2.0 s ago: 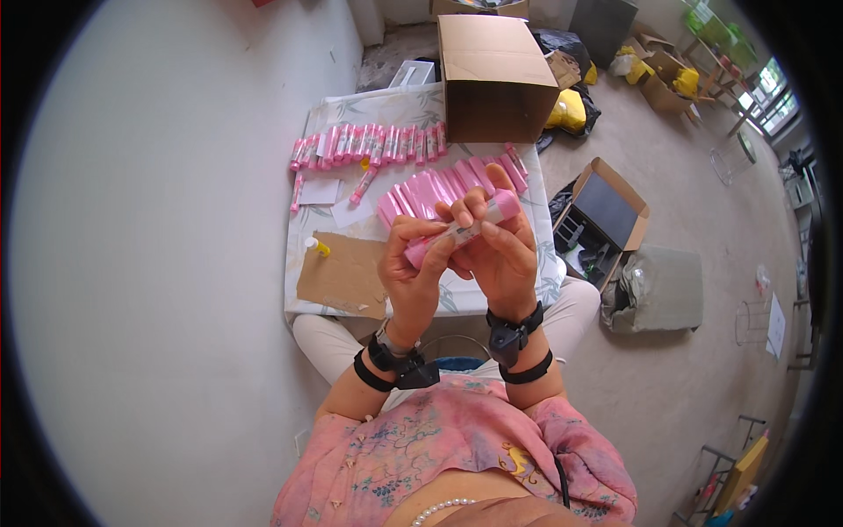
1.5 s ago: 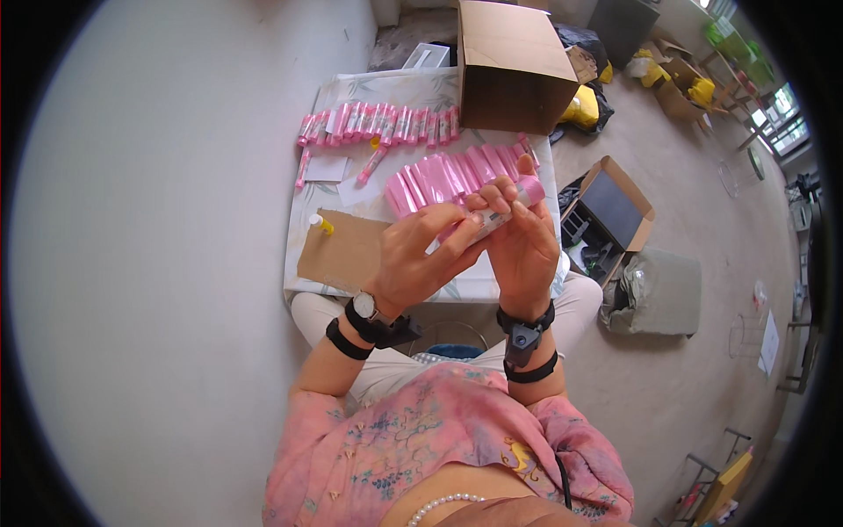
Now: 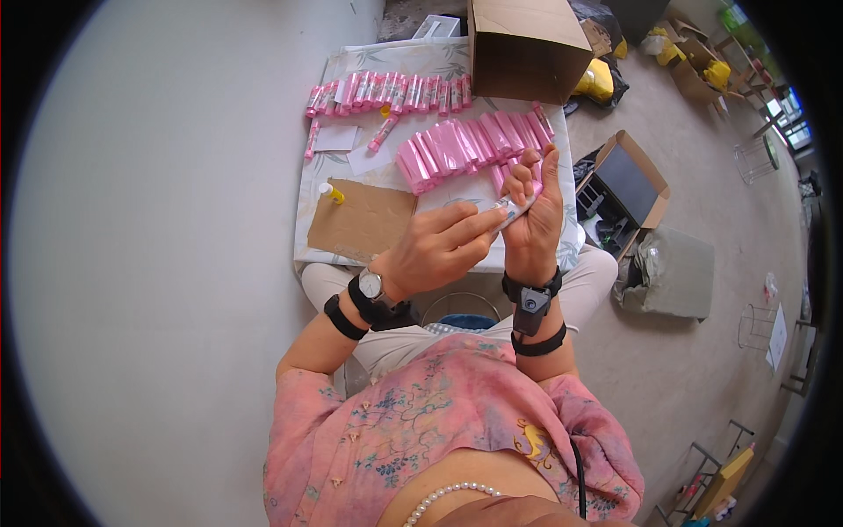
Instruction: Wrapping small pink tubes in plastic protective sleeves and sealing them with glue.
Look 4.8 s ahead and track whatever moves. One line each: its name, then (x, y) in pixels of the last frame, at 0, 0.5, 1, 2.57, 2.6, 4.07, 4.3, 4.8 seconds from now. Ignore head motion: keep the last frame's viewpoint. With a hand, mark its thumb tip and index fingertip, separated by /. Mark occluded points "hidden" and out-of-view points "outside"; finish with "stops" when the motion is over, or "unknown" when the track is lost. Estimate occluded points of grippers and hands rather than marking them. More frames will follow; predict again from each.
pink plastic roll with printed label: (503, 215) (493, 214) (461, 212) (441, 210) (440, 210) (436, 214) (436, 216) (437, 202)
left hand: (488, 233)/(481, 240) (474, 240)/(475, 241) (441, 238)/(437, 242) (418, 221)/(419, 200) (418, 221)/(419, 200) (417, 228)/(412, 205) (416, 229)/(415, 206) (409, 217)/(406, 199)
right hand: (561, 156)/(544, 147) (551, 155)/(542, 142) (578, 147)/(564, 126) (467, 217)/(472, 200) (467, 218)/(472, 200) (458, 224)/(467, 204) (459, 227)/(471, 210) (460, 213)/(470, 193)

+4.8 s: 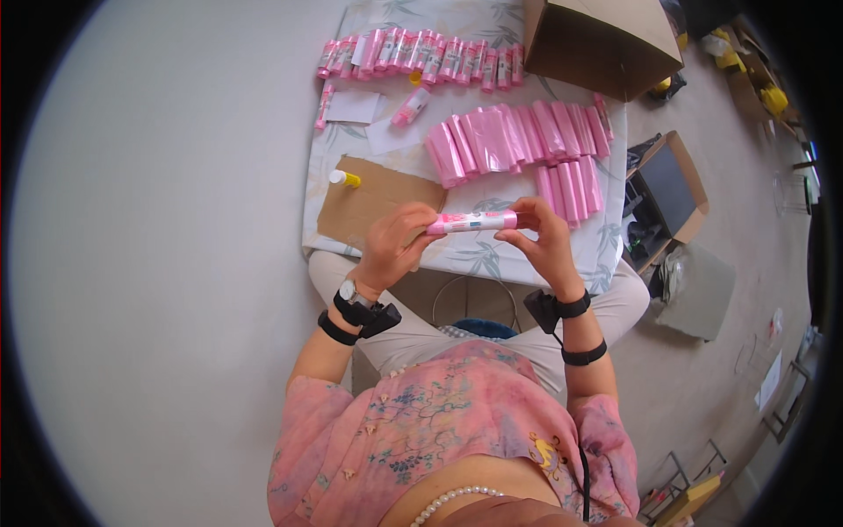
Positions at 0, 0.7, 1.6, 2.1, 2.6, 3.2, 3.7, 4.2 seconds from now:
pink plastic roll with printed label: (473, 221) (476, 214) (456, 174) (453, 108) (463, 44) hidden hidden hidden
left hand: (436, 235)/(435, 219) (460, 243)/(447, 206) (422, 184)/(435, 176) (428, 106)/(425, 100) (474, 42)/(466, 42) (402, 29)/(385, 16) (416, 132)/(389, 105) (414, 124)/(404, 115)
right hand: (497, 236)/(513, 212) (496, 220)/(501, 192) (511, 211)/(506, 197) (494, 233)/(490, 215) stops

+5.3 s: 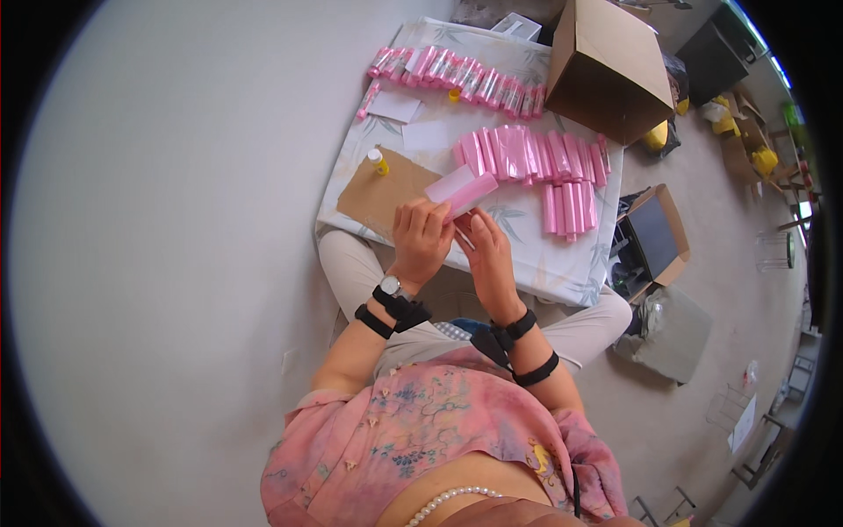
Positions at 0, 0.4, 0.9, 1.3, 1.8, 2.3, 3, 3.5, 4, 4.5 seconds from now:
pink plastic roll with white label flap: (465, 194) (451, 206) (439, 213) (431, 205) (433, 202) (427, 204) (432, 200) stops
yellow glue stick: (378, 161) (378, 161) (378, 161) (378, 161) (378, 161) (370, 158) (407, 193) (412, 180) (406, 203) (416, 175)
left hand: (448, 220)/(449, 204) (448, 233)/(448, 224) (428, 213)/(413, 198) (418, 204)/(410, 194) (416, 196)/(407, 193) (382, 174)/(372, 164) (413, 202)/(410, 192) (414, 192)/(410, 181) (404, 216)/(401, 204) (419, 188)/(415, 177)
right hand: (475, 219)/(462, 203) (450, 206)/(448, 211) (440, 213)/(450, 218) (431, 206)/(442, 214) (434, 204)/(445, 210) (425, 206)/(439, 208) stops

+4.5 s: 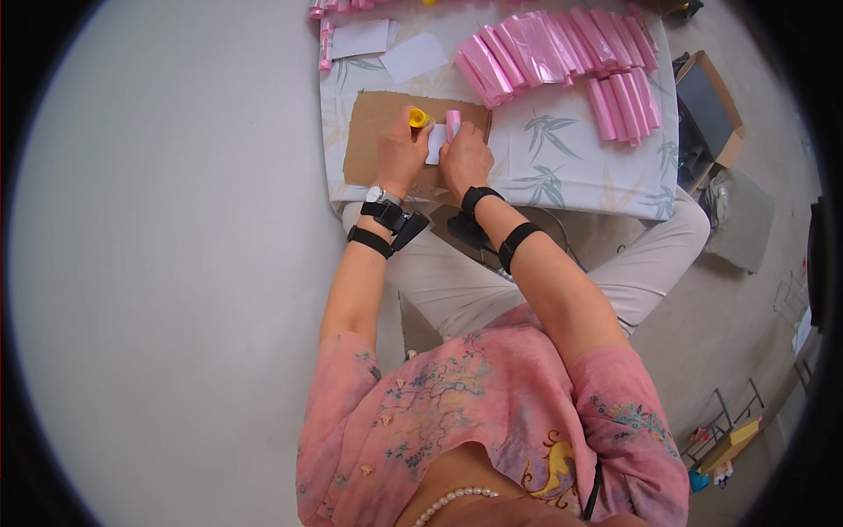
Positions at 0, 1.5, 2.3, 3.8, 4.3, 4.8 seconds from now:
yellow glue stick: (419, 120) (419, 122) (365, 90) (422, 124) (386, 147) (427, 142)
left hand: (430, 126)/(420, 114) (433, 129)/(421, 119) (360, 92)/(367, 81) (438, 124)/(423, 114) (399, 151)/(383, 146) (442, 146)/(430, 135)

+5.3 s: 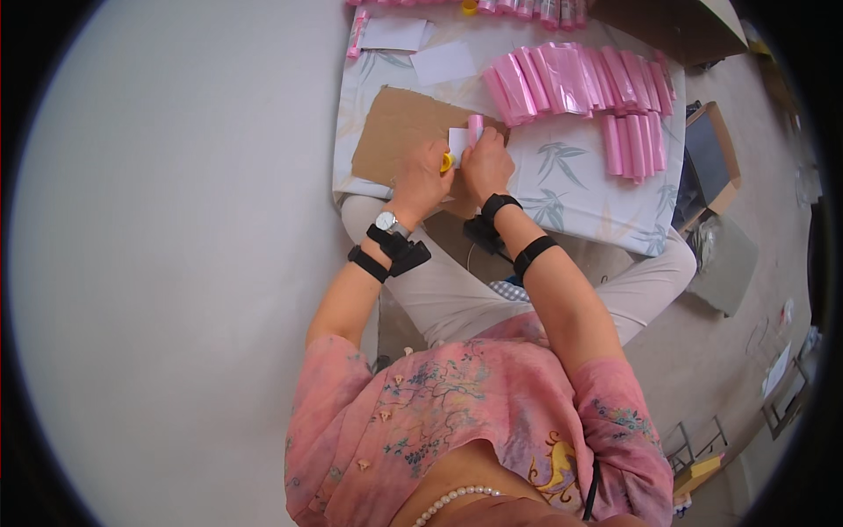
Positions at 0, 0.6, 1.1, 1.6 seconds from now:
pink plastic roll with white label flap: (474, 138) (479, 141) (479, 141) (520, 163)
yellow glue stick: (447, 162) (365, 104) (384, 65) (384, 67)
left hand: (454, 167)/(446, 154) (356, 108)/(370, 97) (402, 73)/(385, 67) (497, 191)/(502, 159)
right hand: (469, 148)/(483, 139) (474, 149)/(487, 140) (473, 150)/(487, 138) (510, 162)/(524, 153)

